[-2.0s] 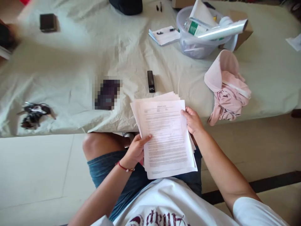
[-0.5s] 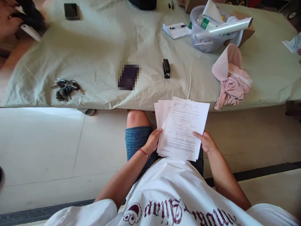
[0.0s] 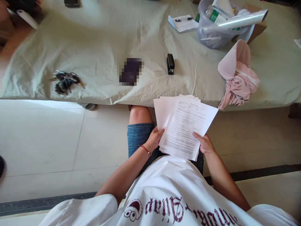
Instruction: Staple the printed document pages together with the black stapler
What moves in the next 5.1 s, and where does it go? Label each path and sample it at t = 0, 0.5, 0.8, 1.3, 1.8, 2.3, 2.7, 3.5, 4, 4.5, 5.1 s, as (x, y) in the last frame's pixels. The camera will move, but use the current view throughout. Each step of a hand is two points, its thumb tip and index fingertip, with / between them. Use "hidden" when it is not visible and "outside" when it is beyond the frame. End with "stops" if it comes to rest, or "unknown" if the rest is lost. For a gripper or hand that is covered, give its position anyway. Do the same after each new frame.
stack of printed pages: (185, 127) (186, 129) (191, 128) (190, 129) (187, 127) (186, 126) (185, 125) (183, 125) (185, 125) (181, 125) (178, 126)
left hand: (167, 129)/(166, 127) (168, 128)/(168, 128) (170, 131)/(169, 128) (167, 126)/(168, 127) (166, 126)/(167, 126) (166, 126)/(167, 125) (163, 124)/(167, 125) (166, 126)/(169, 127) (166, 126)/(168, 127) (165, 125)/(169, 127) (170, 130)/(169, 128)
right hand: (192, 132)/(191, 129) (195, 136)/(194, 133) (200, 136)/(199, 131) (200, 137)/(198, 133) (202, 132)/(201, 130) (202, 129)/(200, 126) (201, 130)/(199, 127) (200, 126)/(202, 128) (206, 125)/(205, 126) (202, 125)/(201, 127) (195, 125)/(196, 125)

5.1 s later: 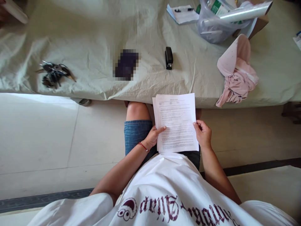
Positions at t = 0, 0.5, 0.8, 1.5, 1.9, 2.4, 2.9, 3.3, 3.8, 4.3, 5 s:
stack of printed pages: (176, 123) (177, 123) (178, 124) (225, 38) (202, 60) (198, 58) (197, 52) (191, 86) (188, 107) (184, 112) (183, 115)
left hand: (167, 127)/(167, 125) (169, 129)/(170, 127) (166, 124)/(166, 123) (182, 75)/(178, 73) (176, 79)/(173, 76) (173, 89)/(169, 84) (172, 83)/(169, 79) (182, 97)/(179, 99) (179, 84)/(178, 92) (178, 85)/(182, 76) (173, 73)/(173, 80)
right hand: (193, 122)/(194, 122) (189, 124)/(187, 124) (189, 128)/(187, 124) (205, 85)/(207, 73) (199, 81)/(201, 68) (193, 83)/(193, 70) (193, 78)/(190, 73) (204, 98)/(200, 104) (203, 119)/(197, 121) (204, 123)/(199, 123) (202, 125)/(197, 125)

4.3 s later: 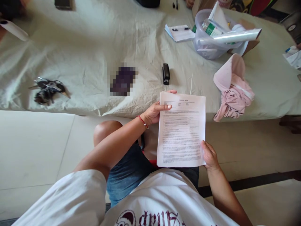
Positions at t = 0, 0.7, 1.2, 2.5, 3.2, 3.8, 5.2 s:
stack of printed pages: (182, 129) (180, 133) (180, 133) (183, 127) (181, 123) (179, 123) (176, 124)
left hand: (174, 107)/(179, 94) (170, 93)/(170, 98) (163, 82)/(169, 98) (168, 98)/(166, 101) (170, 100)/(168, 103) (175, 104)/(174, 108) (178, 110)/(173, 116)
right hand: (202, 140)/(197, 139) (200, 141)/(196, 140) (201, 142)/(196, 140) (199, 142)/(193, 137) (202, 131)/(203, 126) (208, 110)/(210, 99) (189, 108)/(187, 112)

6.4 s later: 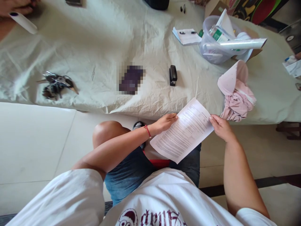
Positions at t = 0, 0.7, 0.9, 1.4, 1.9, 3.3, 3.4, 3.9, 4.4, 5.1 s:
stack of printed pages: (183, 131) (181, 124) (181, 126) (183, 125) (187, 123) (186, 125) (185, 126) (185, 125) (187, 127) (181, 137)
left hand: (181, 117)/(178, 123) (180, 114)/(177, 118) (180, 114)/(177, 117) (175, 112)/(174, 115) (181, 114)/(178, 116) (181, 121)/(180, 121) (180, 119)/(180, 120) (180, 121)/(178, 120) (179, 112)/(179, 112) (179, 110)/(177, 104)
right hand: (207, 117)/(207, 121) (203, 127)/(200, 126) (194, 130)/(192, 127) (200, 130)/(190, 128) (197, 130)/(193, 128) (194, 132)/(192, 130) (194, 132)/(192, 130) (194, 133)/(191, 130) (196, 135)/(192, 132) (195, 139)/(189, 136)

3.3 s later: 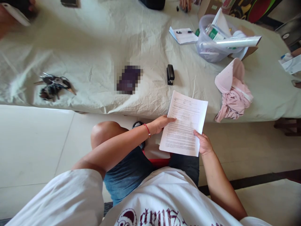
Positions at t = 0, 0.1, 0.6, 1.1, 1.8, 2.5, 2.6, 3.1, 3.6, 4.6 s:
stack of printed pages: (184, 124) (184, 124) (183, 124) (185, 125) (179, 135) (180, 137) (180, 136) (181, 133) (185, 127) (187, 123)
left hand: (179, 120)/(179, 120) (179, 117)/(178, 119) (178, 119)/(177, 119) (177, 111)/(177, 111) (177, 108)/(175, 103) (174, 102)/(176, 104) (172, 99)/(176, 103) (172, 100)/(172, 101) (176, 107)/(177, 112) (178, 116)/(178, 117)
right hand: (193, 130)/(191, 129) (192, 131)/(190, 129) (193, 131)/(190, 129) (195, 133)/(191, 131) (193, 137)/(188, 134) (192, 136)/(188, 135) (193, 136)/(188, 134) (194, 135)/(188, 132) (195, 131)/(192, 131) (196, 127)/(194, 127)

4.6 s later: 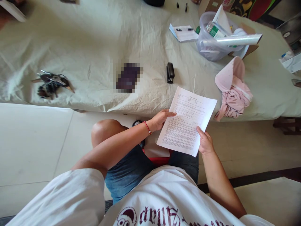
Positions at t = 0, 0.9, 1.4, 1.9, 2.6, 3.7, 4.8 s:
stack of printed pages: (187, 121) (181, 121) (182, 121) (184, 124) (183, 125) (187, 122) (188, 121)
left hand: (177, 115)/(178, 116) (176, 113)/(175, 116) (177, 115)/(176, 118) (175, 112)/(171, 115) (169, 107)/(168, 111) (167, 100)/(166, 105) (166, 103)/(166, 105)
right hand: (196, 126)/(193, 126) (196, 126)/(195, 127) (195, 127)/(193, 127) (196, 129)/(194, 128) (197, 129)/(194, 127) (202, 129)/(199, 129) (202, 128)/(201, 133)

